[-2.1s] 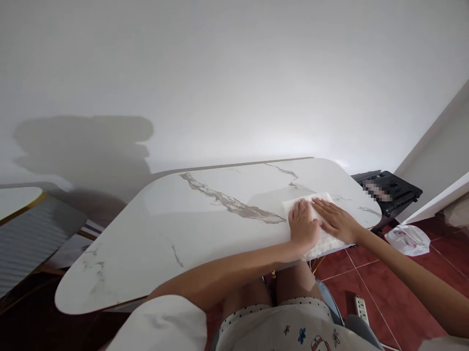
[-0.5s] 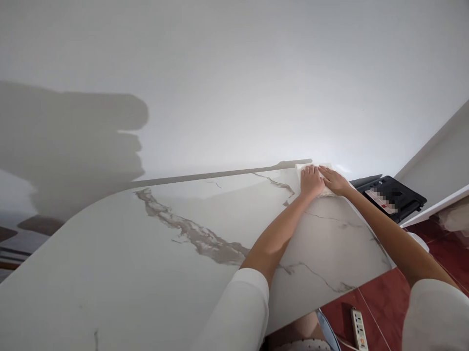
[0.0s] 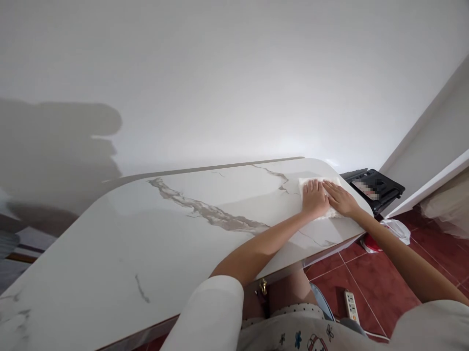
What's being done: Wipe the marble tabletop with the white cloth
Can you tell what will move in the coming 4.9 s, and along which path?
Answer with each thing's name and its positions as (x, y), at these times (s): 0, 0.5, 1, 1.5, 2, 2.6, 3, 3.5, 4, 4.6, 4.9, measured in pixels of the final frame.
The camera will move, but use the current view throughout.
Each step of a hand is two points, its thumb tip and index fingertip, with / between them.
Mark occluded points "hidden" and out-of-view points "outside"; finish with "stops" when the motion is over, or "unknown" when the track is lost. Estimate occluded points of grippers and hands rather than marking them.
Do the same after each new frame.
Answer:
white cloth: (321, 198) (347, 206) (331, 179) (309, 164) (266, 170) (141, 191) (86, 231) (51, 328) (145, 217) (159, 184) (179, 182)
left hand: (325, 195)/(321, 183) (350, 202)/(346, 190) (336, 175)/(335, 168) (313, 161)/(313, 156) (265, 166)/(268, 161) (134, 190)/(145, 178) (66, 233)/(89, 208) (46, 323)/(64, 275) (135, 216)/(143, 200) (155, 180)/(161, 172) (175, 178)/(183, 168)
right hand: (327, 196)/(321, 184) (353, 205)/(346, 191) (338, 177)/(334, 169) (316, 163)/(313, 156) (267, 169)/(268, 161) (134, 193)/(147, 179) (62, 241)/(94, 211) (31, 342)/(67, 283) (135, 216)/(145, 201) (159, 179)/(163, 171) (177, 178)/(183, 168)

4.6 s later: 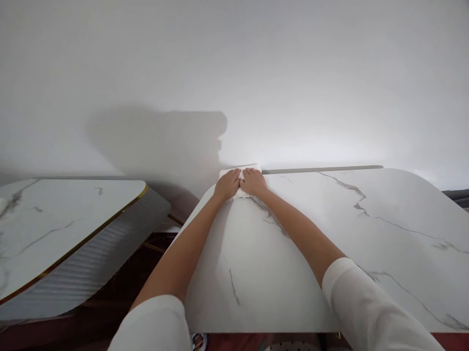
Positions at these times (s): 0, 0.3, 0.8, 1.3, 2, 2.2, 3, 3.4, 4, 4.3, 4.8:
white cloth: (240, 182) (254, 182) (251, 207) (234, 259) (270, 216) (265, 201) (282, 181) (280, 197) (265, 250) (284, 279) (304, 221)
left hand: (238, 178)/(242, 171) (252, 178)/(257, 170) (248, 204)/(255, 190) (230, 256)/(236, 230) (267, 212)/(268, 198) (263, 197)/(265, 185) (279, 178)/(282, 169) (278, 194)/(281, 182) (260, 248)/(265, 225) (278, 272)/(279, 243) (303, 218)/(303, 201)
right hand: (241, 179)/(243, 171) (254, 179)/(258, 170) (250, 208)/(257, 192) (231, 265)/(239, 234) (272, 217)/(271, 200) (268, 200)/(267, 187) (282, 182)/(286, 170) (280, 198)/(285, 184) (265, 256)/(270, 228) (286, 284)/(286, 250) (307, 221)/(305, 202)

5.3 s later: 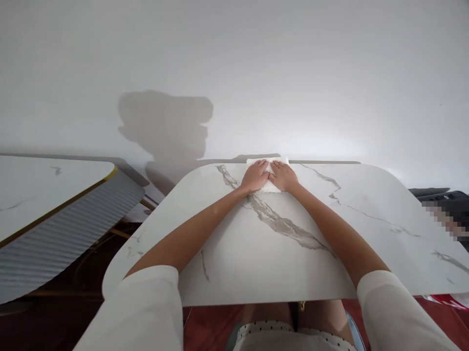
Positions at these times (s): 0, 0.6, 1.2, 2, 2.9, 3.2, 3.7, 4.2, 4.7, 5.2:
white cloth: (268, 175) (290, 172) (280, 224) (306, 198) (313, 172) (318, 183) (309, 223) (334, 248) (322, 192) (319, 169)
left hand: (267, 170)/(271, 163) (288, 169)/(289, 160) (277, 222)/(279, 202) (304, 192)/(307, 184) (311, 168)/(313, 163) (316, 180)/(319, 172) (307, 219)/(308, 203) (334, 247)/(333, 220) (323, 189)/(323, 179) (318, 165)/(320, 163)
right hand: (270, 173)/(271, 163) (292, 172)/(292, 162) (283, 226)/(282, 205) (310, 196)/(305, 183) (316, 171)/(314, 162) (321, 183)/(320, 172) (312, 223)/(310, 203) (341, 248)/(330, 222) (328, 190)/(322, 178) (322, 168)/(319, 159)

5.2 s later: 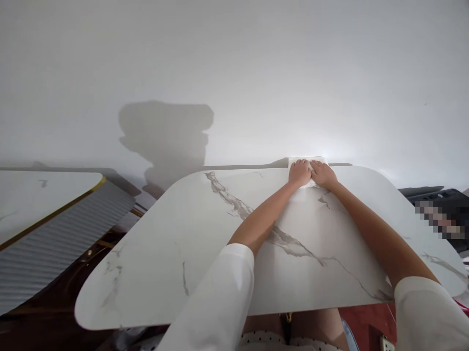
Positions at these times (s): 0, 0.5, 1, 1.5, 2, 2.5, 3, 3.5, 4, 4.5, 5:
white cloth: (309, 172) (330, 182) (331, 217) (354, 263) (351, 211) (328, 176) (346, 174) (367, 211) (409, 247) (391, 200) (367, 177)
left hand: (307, 168)/(310, 166) (330, 179)/(331, 172) (329, 214)/(330, 200) (355, 264)/(351, 233) (357, 206)/(350, 191) (332, 172)/(330, 164) (349, 171)/(346, 163) (371, 208)/(367, 193) (425, 248)/(407, 223) (405, 198)/(394, 184) (376, 174)/(372, 165)
right hand: (312, 171)/(309, 162) (334, 181)/(330, 171) (334, 218)/(332, 200) (361, 267)/(351, 236) (360, 208)/(349, 193) (335, 173)/(329, 164) (351, 174)/(346, 165) (375, 210)/(365, 193) (419, 244)/(401, 220) (399, 195)/(388, 183) (375, 172)/(369, 165)

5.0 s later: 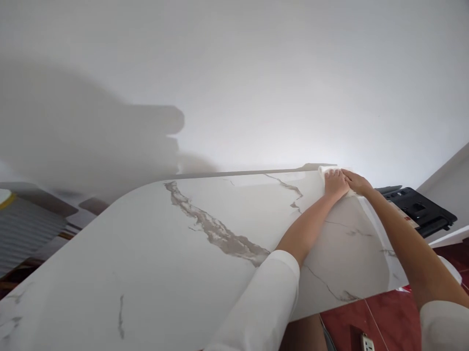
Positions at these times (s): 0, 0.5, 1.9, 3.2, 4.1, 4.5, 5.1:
white cloth: (338, 181) (309, 181) (60, 277) (172, 191) (186, 226) (154, 291) (214, 227)
left hand: (345, 178)/(341, 170) (306, 180)/(310, 173) (51, 270)/(90, 236) (167, 184)/(176, 177) (181, 219)/(191, 203) (149, 279)/(163, 247) (209, 221)/(214, 204)
right hand: (344, 177)/(340, 170) (311, 178)/(309, 171) (41, 278)/(85, 239) (173, 184)/(178, 176) (183, 223)/(195, 204) (150, 288)/(168, 250) (215, 222)/(217, 206)

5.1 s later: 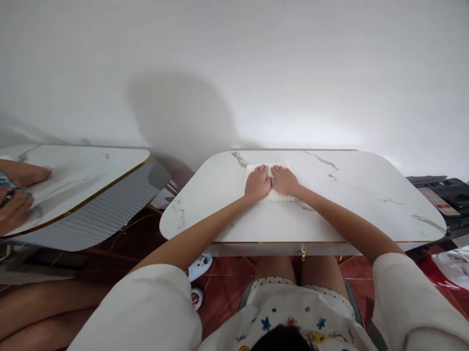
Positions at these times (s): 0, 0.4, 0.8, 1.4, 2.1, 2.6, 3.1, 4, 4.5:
white cloth: (270, 182) (261, 161) (272, 155) (284, 169) (291, 215) (305, 176) (300, 155) (311, 185) (331, 212)
left hand: (267, 177)/(269, 167) (259, 157)/(262, 152) (270, 149)/(272, 149) (283, 165)/(284, 157) (288, 210)/(286, 189) (302, 172)/(302, 163) (298, 151)/(297, 146) (309, 182)/(307, 170) (330, 208)/(326, 191)
right hand: (272, 178)/(271, 169) (262, 157)/(263, 152) (274, 149)/(273, 148) (286, 166)/(287, 158) (296, 213)/(292, 195) (311, 174)/(306, 165) (305, 152)/(301, 147) (313, 183)/(312, 172) (335, 210)/(330, 190)

